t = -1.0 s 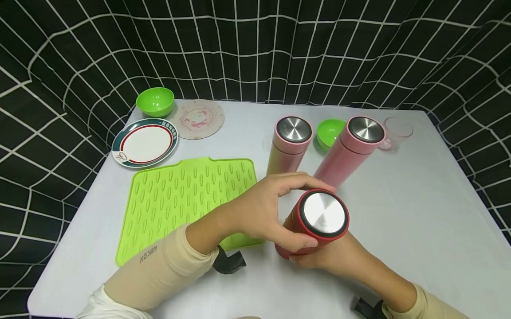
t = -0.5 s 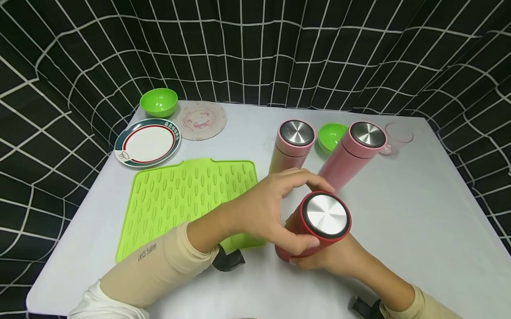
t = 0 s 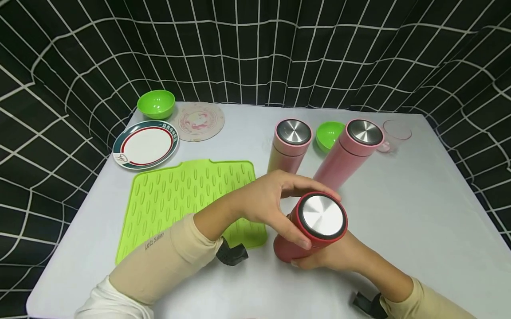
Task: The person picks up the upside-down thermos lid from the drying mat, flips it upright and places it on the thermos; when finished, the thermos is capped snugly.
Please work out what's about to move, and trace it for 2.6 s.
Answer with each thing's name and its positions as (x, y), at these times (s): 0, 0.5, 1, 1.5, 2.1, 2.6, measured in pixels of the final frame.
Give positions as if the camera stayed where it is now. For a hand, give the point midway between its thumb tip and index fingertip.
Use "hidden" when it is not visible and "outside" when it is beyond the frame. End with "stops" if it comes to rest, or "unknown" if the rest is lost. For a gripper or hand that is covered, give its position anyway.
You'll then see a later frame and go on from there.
red thermos lid with steel top: (320, 219) (316, 219) (317, 221) (315, 222) (321, 222) (423, 171)
red thermos body: (294, 241) (293, 240) (292, 243) (290, 243) (296, 245) (381, 196)
left hand: (328, 224) (327, 227) (327, 228) (327, 229) (327, 225) (263, 237)
right hand: (294, 247) (293, 251) (293, 252) (291, 255) (300, 251) (370, 210)

